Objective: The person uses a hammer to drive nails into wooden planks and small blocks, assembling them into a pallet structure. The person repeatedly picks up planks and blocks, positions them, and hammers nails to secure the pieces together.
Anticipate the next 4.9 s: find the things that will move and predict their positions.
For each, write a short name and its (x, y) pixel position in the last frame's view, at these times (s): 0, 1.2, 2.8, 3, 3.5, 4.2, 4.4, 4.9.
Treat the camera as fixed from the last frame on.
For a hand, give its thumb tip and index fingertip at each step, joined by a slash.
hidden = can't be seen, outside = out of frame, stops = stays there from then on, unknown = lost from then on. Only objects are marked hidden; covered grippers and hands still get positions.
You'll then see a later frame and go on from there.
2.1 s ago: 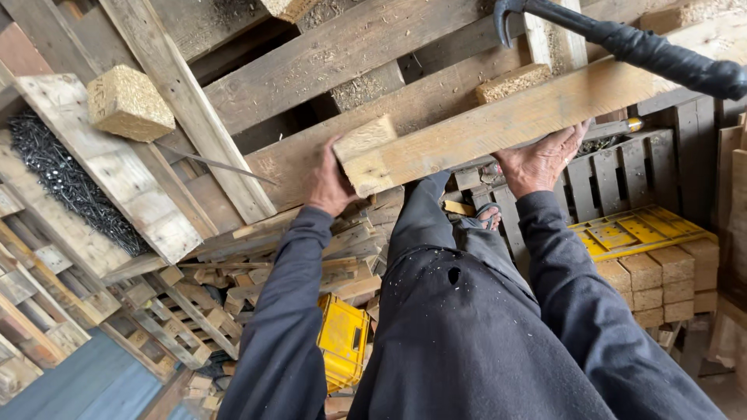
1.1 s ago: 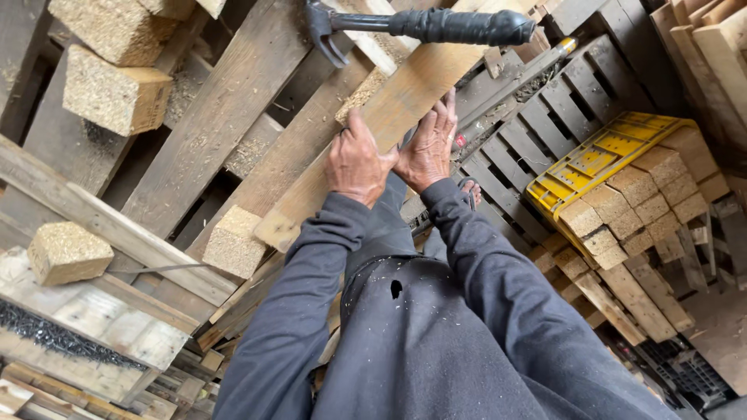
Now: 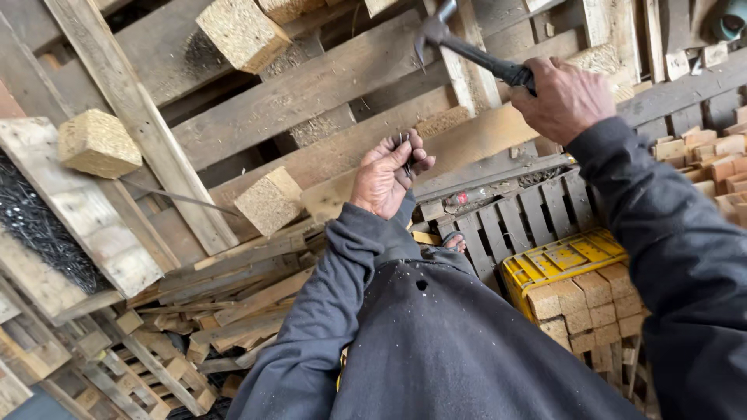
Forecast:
claw hammer with black grip: (481, 57) (521, 189) (667, 199) outside outside (518, 177) (532, 192) (518, 198)
long pale wooden plank: (467, 142) (470, 144) (450, 144) (449, 142) (450, 142) (459, 146) stops
few steel nails: (406, 154) (449, 134) (424, 103) (415, 104) (423, 103) (412, 134) (431, 146) (429, 146)
left hand: (403, 144)/(410, 139) (470, 129)/(468, 124) (427, 88)/(426, 82) (418, 93)/(421, 94) (427, 94)/(428, 87) (433, 119)/(436, 121) (440, 141)/(438, 139) (433, 144)/(435, 147)
right hand: (519, 95)/(535, 85) (510, 226)/(515, 233) (659, 209)/(633, 217) outside (729, 293)/(659, 217) (513, 211)/(516, 220) (516, 233)/(517, 237) (511, 239)/(512, 249)

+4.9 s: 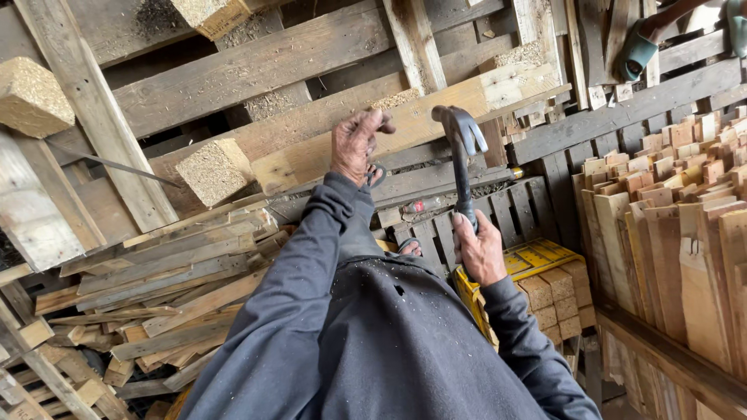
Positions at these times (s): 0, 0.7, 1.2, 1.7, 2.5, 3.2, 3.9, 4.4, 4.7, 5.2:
claw hammer with black grip: (461, 175) (436, 182) (437, 180) (444, 179) (669, 207) (434, 105) (436, 49) stops
long pale wooden plank: (409, 125) (409, 125) (407, 125) (405, 123) (403, 122) (404, 118) (408, 117) (408, 113) (405, 114) (392, 114)
chipboard block: (215, 171) (215, 171) (215, 171) (215, 171) (215, 171) (215, 171) (222, 166) (285, 135) (285, 131) (281, 129)
few steel nails: (379, 121) (394, 132) hidden hidden hidden hidden hidden hidden hidden hidden
left hand: (384, 119)/(386, 123) (408, 133)/(406, 126) (368, 94)/(358, 127) (371, 88)/(360, 119) (373, 91)/(362, 124) (377, 87)/(363, 102) (231, 202)/(191, 152) (287, 191)/(245, 135) (258, 167)/(257, 159) (270, 164)/(262, 158)
right hand: (456, 216)/(458, 228) (441, 222)/(445, 232) (446, 212)/(448, 221) (453, 206)/(454, 217) (640, 241)/(587, 180) (447, 152)/(453, 159) (359, 172)/(334, 123) (355, 154)/(338, 110) (351, 188)/(344, 162) (285, 173)/(280, 128)

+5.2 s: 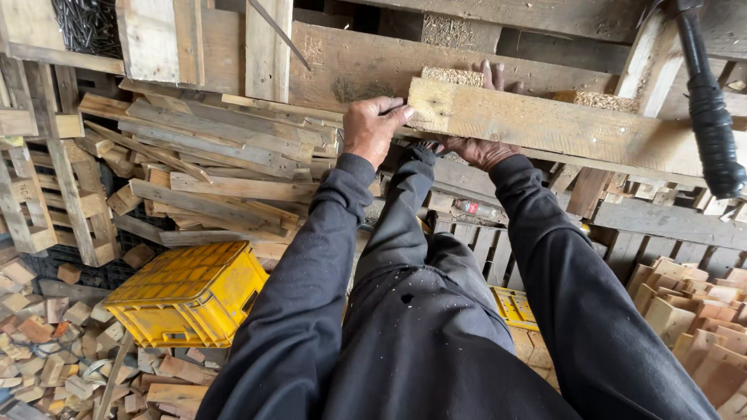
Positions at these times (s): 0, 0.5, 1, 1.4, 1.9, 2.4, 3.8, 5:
claw hammer with black grip: (704, 87) (704, 87) (704, 87) (704, 87) hidden hidden (713, 79) (497, 208)
long pale wooden plank: (584, 132) (578, 136) (578, 134) (581, 134) (571, 143) (570, 144) (610, 149) (610, 149)
few steel nails: hidden hidden hidden hidden hidden hidden (426, 139) (456, 109)
left hand: (413, 109)/(404, 98) (410, 118)/(396, 82) (401, 115)/(416, 68) (416, 136)/(392, 71) (430, 154)/(412, 121) (428, 150)/(418, 124) (432, 120)/(430, 125) (477, 110)/(479, 99)
right hand: (428, 130)/(448, 77) (418, 127)/(458, 60) (413, 128)/(454, 55) (424, 134)/(460, 56) (426, 143)/(464, 76) (417, 137)/(460, 65) (705, 143)/(731, 138) (478, 241)/(476, 246)

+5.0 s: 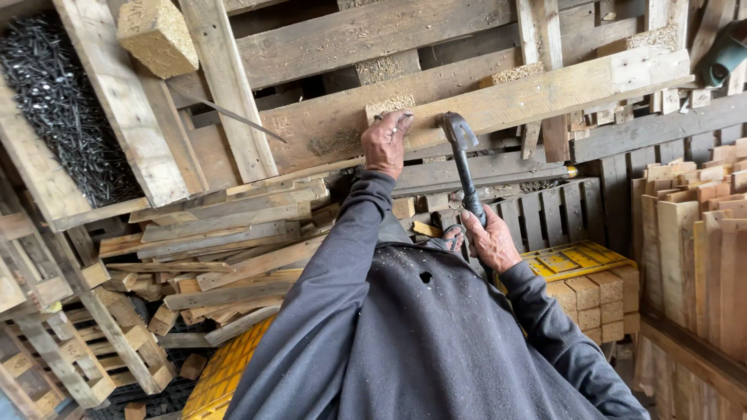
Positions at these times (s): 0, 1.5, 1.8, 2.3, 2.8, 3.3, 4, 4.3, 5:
claw hammer with black grip: (466, 181) (496, 148) (739, 138) (686, 101) (483, 119) (486, 131) (438, 169) (577, 155) (442, 159)
long pale wooden plank: (537, 97) (517, 95) stops
left hand: (415, 114)/(413, 106) (353, 84)/(344, 72) (351, 85)/(346, 78) (347, 78)/(346, 76) (336, 73)/(344, 74) (350, 130)/(353, 126) (393, 121)/(391, 113) (387, 151)/(347, 91) (395, 148)/(365, 83)
right hand: (464, 213)/(466, 218) (484, 197)/(478, 197) (644, 140)/(617, 150) (614, 151)/(581, 140) (491, 186)/(492, 184) (488, 186)/(490, 196) (455, 209)/(462, 211) (500, 222)/(490, 205) (464, 197)/(470, 199)

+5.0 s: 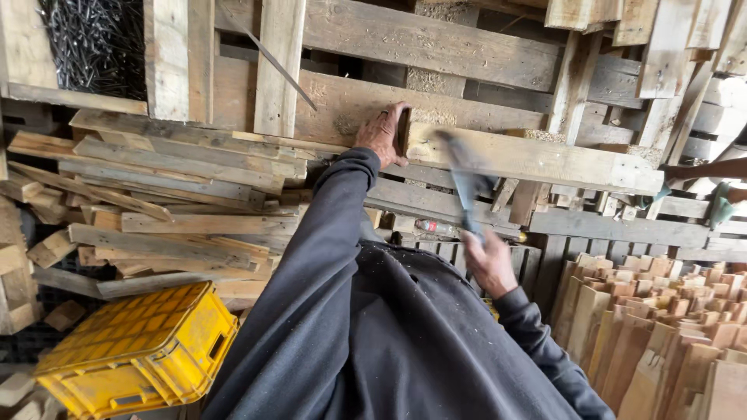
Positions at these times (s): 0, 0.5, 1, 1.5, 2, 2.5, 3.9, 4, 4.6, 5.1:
claw hammer with black grip: (465, 192) (491, 209) (517, 227) (503, 199) (442, 151) outside hidden hidden hidden hidden
long pale wooden plank: (533, 160) (533, 160) (533, 160) (533, 160) (533, 160) (554, 168) (440, 366) (407, 390) outside hidden
chipboard block: (430, 119) (430, 117) (429, 119) (429, 123) (422, 130) (419, 131) hidden hidden outside hidden
chipboard block: (537, 135) (537, 135) (537, 135) (537, 135) (537, 135) (537, 135) (448, 345) (420, 376) outside hidden
chipboard block: (636, 153) (636, 153) (636, 153) (636, 153) (636, 153) (636, 153) (473, 404) outside outside hidden
left hand: (413, 166)/(412, 98) (417, 161)/(413, 95) (413, 170)/(412, 100) (410, 174)/(407, 100) (401, 173)/(412, 114) (452, 164)/(461, 149) (430, 327)/(425, 312) (405, 356)/(404, 340) (304, 401)/(309, 386) (372, 407)/(376, 395)
right hand: (472, 233)/(471, 237) (498, 220)/(493, 228) (510, 226)/(511, 220) (476, 235)/(479, 235) (454, 191)/(459, 202) (409, 13)/outside (425, 338)/(418, 318) (400, 364)/(398, 348) outside (385, 400)/(390, 396)

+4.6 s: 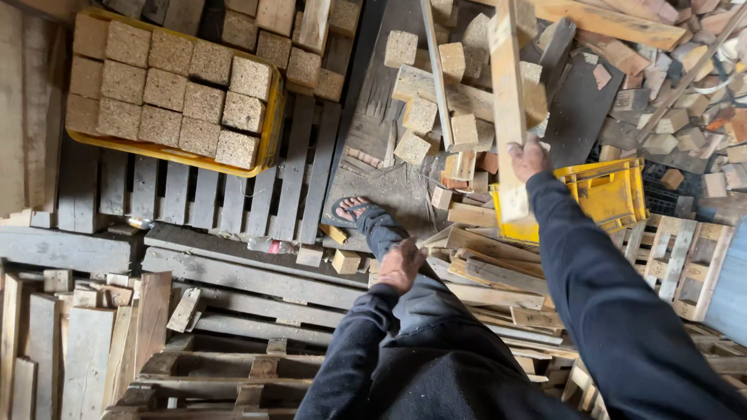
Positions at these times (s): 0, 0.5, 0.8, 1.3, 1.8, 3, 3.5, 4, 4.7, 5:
left hand: (430, 250)/(417, 238) (353, 253)/(340, 238) (214, 414)/(210, 399) outside outside outside outside outside outside outside
right hand: (505, 134)/(508, 134) (333, 257)/(325, 256) (239, 405)/(232, 402) outside outside outside outside outside outside outside

